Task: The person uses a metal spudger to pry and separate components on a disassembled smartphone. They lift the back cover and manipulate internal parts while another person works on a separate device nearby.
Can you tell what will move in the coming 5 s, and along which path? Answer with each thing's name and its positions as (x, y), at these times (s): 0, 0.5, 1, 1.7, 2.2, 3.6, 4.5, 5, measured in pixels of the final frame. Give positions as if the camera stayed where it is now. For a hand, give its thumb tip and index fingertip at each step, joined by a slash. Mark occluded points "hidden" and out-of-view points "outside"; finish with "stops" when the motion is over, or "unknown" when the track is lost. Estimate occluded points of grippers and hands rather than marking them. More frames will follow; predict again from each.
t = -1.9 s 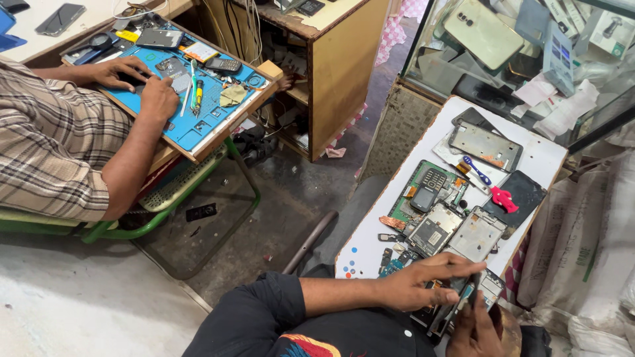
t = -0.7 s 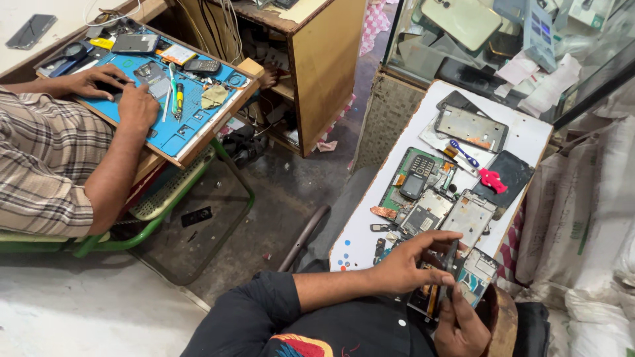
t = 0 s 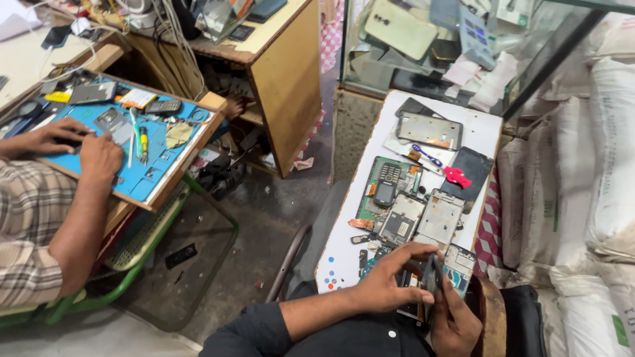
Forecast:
dark gray phone back plate: (431, 284) (409, 269) (426, 285) (427, 290) (425, 286) (424, 286) (391, 265) (379, 239)
thin metal spudger: (439, 272) (421, 279) (441, 268) (440, 269) (438, 269) (442, 270) (392, 283) (402, 270)
left hand: (430, 298)/(435, 245) (416, 269)/(417, 228) (427, 300)/(433, 250) (427, 286)/(434, 246) (424, 283)/(433, 243) (423, 284)/(439, 248) (373, 229)/(403, 220) (348, 209)/(384, 194)
right hand: (438, 295)/(445, 278) (426, 301)/(428, 285) (440, 287)/(445, 274) (439, 292)/(444, 275) (435, 295)/(440, 278) (440, 290)/(445, 274) (402, 305)/(401, 286) (406, 295)/(405, 276)

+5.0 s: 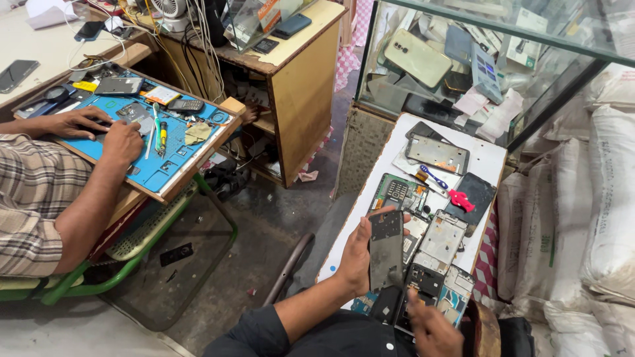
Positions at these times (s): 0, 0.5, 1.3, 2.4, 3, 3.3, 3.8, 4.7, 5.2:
dark gray phone back plate: (386, 250) (387, 247) (393, 243) (401, 251) (403, 253) (395, 248) (390, 246) (387, 249) (391, 245)
thin metal spudger: (402, 287) (388, 299) (418, 287) (434, 282) (433, 280) (420, 283) (432, 281) (422, 282) (414, 284)
left hand: (359, 217)/(393, 208) (362, 224)/(392, 207) (359, 211)/(414, 220) (367, 226)/(417, 231) (378, 230)/(422, 230) (386, 234)/(418, 235) (395, 243)/(415, 241) (401, 255)/(411, 243) (406, 259)/(415, 241)
right hand: (405, 312)/(404, 293) (398, 318)/(398, 298) (420, 312)/(423, 290) (433, 306)/(440, 286) (432, 306)/(439, 285) (423, 308)/(430, 288) (428, 308)/(432, 288) (424, 307)/(428, 287) (419, 305)/(420, 288)

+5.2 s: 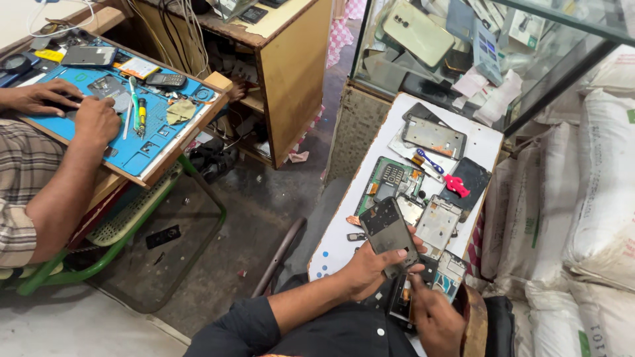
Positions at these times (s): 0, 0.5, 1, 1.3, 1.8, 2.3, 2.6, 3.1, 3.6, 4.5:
dark gray phone back plate: (389, 236) (385, 232) (376, 228) (375, 228) (381, 235) (379, 232) (386, 234) (403, 248) (399, 244) (405, 249)
thin metal spudger: (409, 273) (405, 271) (414, 264) (413, 264) (413, 264) (391, 275) (390, 277) (407, 256) (408, 251) (416, 240)
left hand: (404, 251)/(413, 232) (398, 241)/(412, 226) (389, 234)/(402, 223) (389, 232)/(402, 223) (391, 235)/(407, 237) (388, 228)/(403, 227) (377, 222)/(408, 231) (385, 223)/(420, 245) (384, 226)/(420, 235) (389, 236)/(423, 235)
right hand: (413, 294)/(415, 277) (414, 293)/(415, 277) (419, 282)/(420, 269) (416, 290)/(416, 269) (414, 287)/(413, 277) (405, 289)/(404, 272) (406, 292)/(404, 273) (412, 282)/(414, 261) (414, 276)/(417, 254) (417, 265)/(422, 243)

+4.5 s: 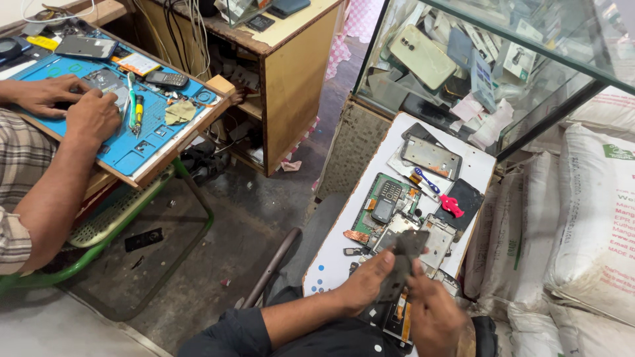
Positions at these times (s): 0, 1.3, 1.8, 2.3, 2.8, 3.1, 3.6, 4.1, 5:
dark gray phone back plate: (402, 266) (406, 277) (407, 276) (408, 279) (404, 271) (403, 269) (410, 282) (399, 273) (401, 276)
thin metal spudger: (412, 257) (419, 260) (424, 265) (421, 262) (410, 265) (407, 266) (425, 264) (404, 271) (413, 265)
left hand: (388, 252)/(418, 252) (399, 270)/(418, 250) (400, 279)/(412, 243) (408, 290)/(409, 239) (410, 299)/(408, 237) (411, 296)/(406, 236) (411, 300)/(411, 240) (407, 294)/(399, 236) (405, 297)/(399, 237)
right hand: (412, 282)/(418, 260) (418, 282)/(429, 263) (419, 284)/(430, 266) (415, 288)/(426, 270) (413, 290)/(424, 271) (413, 289)/(422, 272) (417, 287)/(426, 270) (408, 292)/(416, 274) (413, 287)/(422, 266)

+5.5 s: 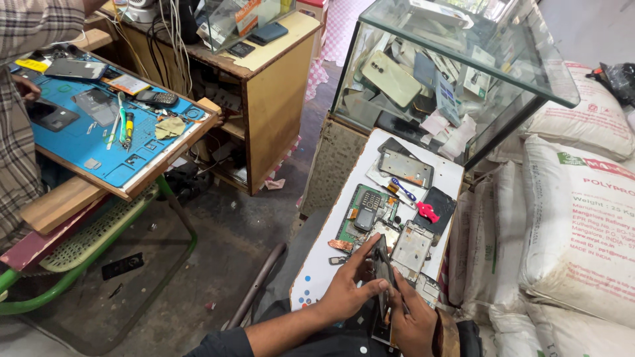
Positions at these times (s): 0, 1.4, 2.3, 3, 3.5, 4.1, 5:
dark gray phone back plate: (381, 273) (375, 272) (391, 267) (386, 261) (386, 258) (378, 247) (374, 247)
thin metal spudger: (390, 270) (385, 282) (389, 288) (391, 285) (382, 288) stops
left hand: (386, 284)/(376, 236) (373, 257)/(384, 248) (381, 255)/(400, 259) (380, 251)/(394, 248) (378, 248)/(395, 244) (365, 236)/(390, 235) (360, 236)/(386, 237)
right hand: (391, 289)/(397, 269) (387, 310)/(395, 290) (390, 311)/(395, 294) (390, 310)/(393, 292) (385, 311)/(388, 292) (387, 311)/(389, 292) (384, 311)/(384, 297)

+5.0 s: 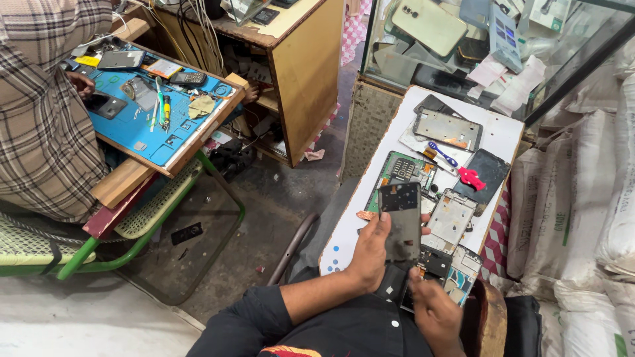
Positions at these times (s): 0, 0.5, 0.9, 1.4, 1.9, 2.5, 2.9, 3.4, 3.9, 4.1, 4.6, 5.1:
dark gray phone back plate: (400, 222) (396, 222) (395, 221) (394, 220) (395, 216) (408, 224) (405, 227) (404, 229) (403, 228) (397, 227) (404, 202) (436, 158)
thin metal spudger: (411, 265) (412, 262) (420, 257) (400, 271) (426, 259) (415, 266) (424, 263) (417, 266) (404, 270) (451, 260) (501, 262) (496, 249)
left hand: (383, 211)/(414, 211) (378, 209)/(409, 211) (379, 210)/(408, 210) (376, 207)/(407, 207) (376, 205)/(408, 203) (389, 209)/(420, 212) (386, 212)/(418, 215) (386, 213)/(418, 218) (385, 214)/(414, 220) (382, 212)/(396, 213) (402, 222)/(403, 190) (437, 176)/(427, 140)
right hand: (416, 287)/(416, 273) (415, 288)/(416, 268) (421, 285)/(423, 265) (412, 288)/(412, 271) (423, 284)/(425, 265) (421, 288)/(422, 268) (423, 286)/(423, 269) (419, 289)/(419, 269) (416, 287)/(415, 280) (450, 280)/(455, 273) (481, 283)/(503, 267) (478, 274)/(495, 257)

